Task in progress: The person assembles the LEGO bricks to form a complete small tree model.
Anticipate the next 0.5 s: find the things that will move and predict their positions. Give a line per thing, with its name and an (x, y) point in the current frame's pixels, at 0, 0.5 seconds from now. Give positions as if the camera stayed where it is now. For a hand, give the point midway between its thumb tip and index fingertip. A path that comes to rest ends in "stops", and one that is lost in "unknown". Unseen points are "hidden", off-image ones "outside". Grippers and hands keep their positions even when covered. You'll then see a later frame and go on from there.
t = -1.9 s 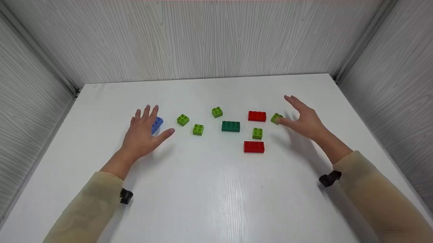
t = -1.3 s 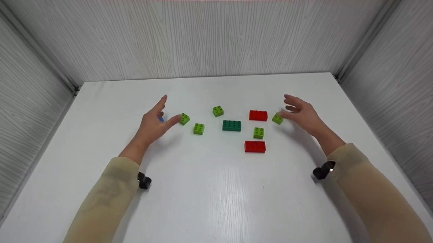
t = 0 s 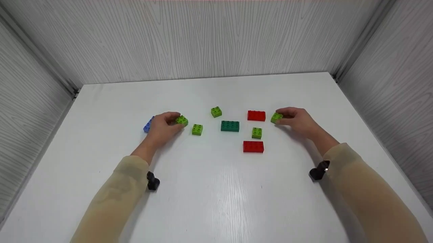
lime green square brick: (181, 122) (194, 139)
left hand: (179, 117) (193, 134)

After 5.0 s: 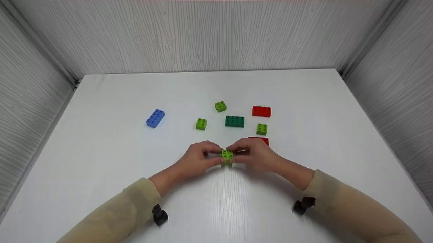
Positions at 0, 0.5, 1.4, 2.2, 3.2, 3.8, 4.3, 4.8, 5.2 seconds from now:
lime green square brick: (201, 124) (201, 124) (201, 124) (201, 124) (202, 124) (218, 139) (225, 151) stops
left hand: (223, 154) (223, 155) (216, 143) (201, 116) (200, 120) (215, 135) (222, 148) (225, 149) (225, 150)

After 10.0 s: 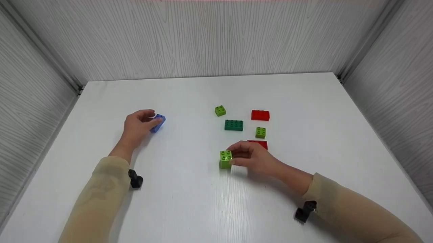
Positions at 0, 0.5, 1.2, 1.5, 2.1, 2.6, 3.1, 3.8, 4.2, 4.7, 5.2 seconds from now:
blue rectangular brick: (158, 123) (157, 121) (166, 120) (182, 121) (208, 141) (214, 152) stops
left hand: (156, 113) (157, 115) (167, 114) (184, 116) (212, 136) (218, 148) (220, 151) stops

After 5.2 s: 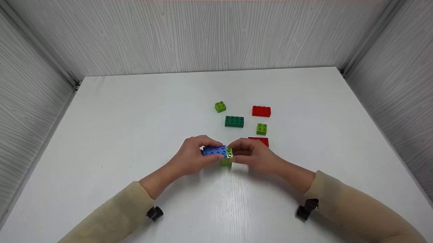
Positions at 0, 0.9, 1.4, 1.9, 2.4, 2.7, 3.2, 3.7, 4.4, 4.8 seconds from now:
red rectangular brick: (262, 140) (262, 140) (262, 140) (258, 143) (258, 142) (258, 143) (255, 142) (244, 147) (239, 150) (239, 150)
right hand: (226, 151) (248, 134) (252, 134) (251, 138) (252, 140) (251, 140) (246, 138) (233, 143) (229, 146) (228, 148)

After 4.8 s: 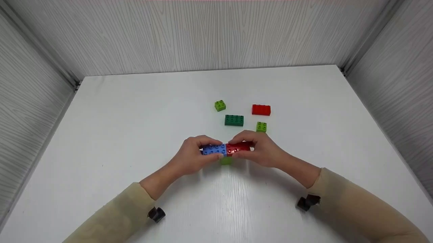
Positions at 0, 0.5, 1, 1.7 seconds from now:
right hand: (228, 147) (227, 147) (229, 144) (264, 98)

